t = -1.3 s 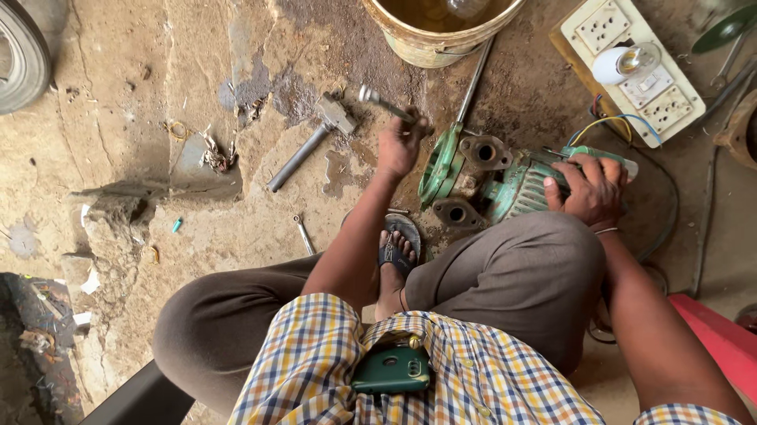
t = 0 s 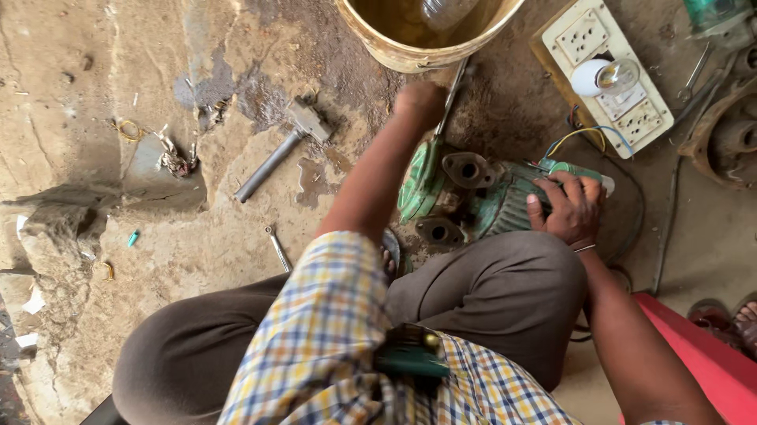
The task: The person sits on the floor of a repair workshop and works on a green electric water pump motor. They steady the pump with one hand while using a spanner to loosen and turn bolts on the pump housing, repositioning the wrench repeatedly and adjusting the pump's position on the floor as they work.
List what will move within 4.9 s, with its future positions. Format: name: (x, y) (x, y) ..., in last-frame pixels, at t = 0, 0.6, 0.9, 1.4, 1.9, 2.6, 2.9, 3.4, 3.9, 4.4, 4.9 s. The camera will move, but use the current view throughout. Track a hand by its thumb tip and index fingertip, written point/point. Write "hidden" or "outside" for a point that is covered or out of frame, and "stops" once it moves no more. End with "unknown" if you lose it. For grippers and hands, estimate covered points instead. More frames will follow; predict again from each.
steel ring spanner: hidden (389, 106) (389, 106) (398, 115) (406, 146) (436, 158) (445, 151) (429, 153) (438, 155) (431, 150) (433, 167)
green water pump motor: (497, 198) (495, 194) (495, 197) (503, 192) (506, 181) (512, 187) stops
left hand: (441, 103)/(439, 101) (420, 137)/(439, 118) (438, 133)/(441, 124) (397, 126)/(388, 126) (422, 130)/(423, 117) (441, 174)/(454, 135) (454, 147)/(457, 142) (432, 157)/(443, 129) (440, 159)/(458, 136) (434, 144)/(444, 134) (448, 152)/(459, 139)
right hand: (529, 198)/(538, 183) (532, 192)/(540, 181) (533, 193)/(542, 183) (546, 189)/(556, 179) (564, 186)/(574, 174) (566, 192)/(580, 181) stops

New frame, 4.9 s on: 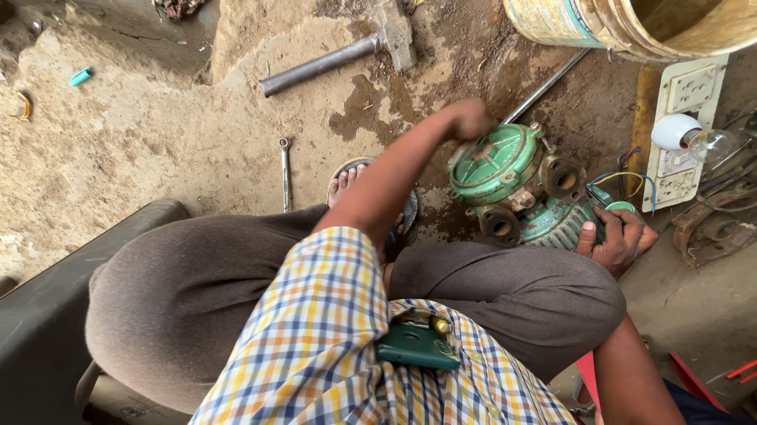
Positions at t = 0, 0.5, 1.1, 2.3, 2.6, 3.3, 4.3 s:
steel ring spanner: (467, 142) (475, 130) (489, 130) (474, 126) (468, 134) stops
left hand: (483, 131)/(497, 122) (466, 138)/(502, 113) (499, 121)/(514, 108) (471, 134)/(489, 111) (473, 135)/(488, 120) (462, 141)/(489, 117) (451, 138)/(484, 115)

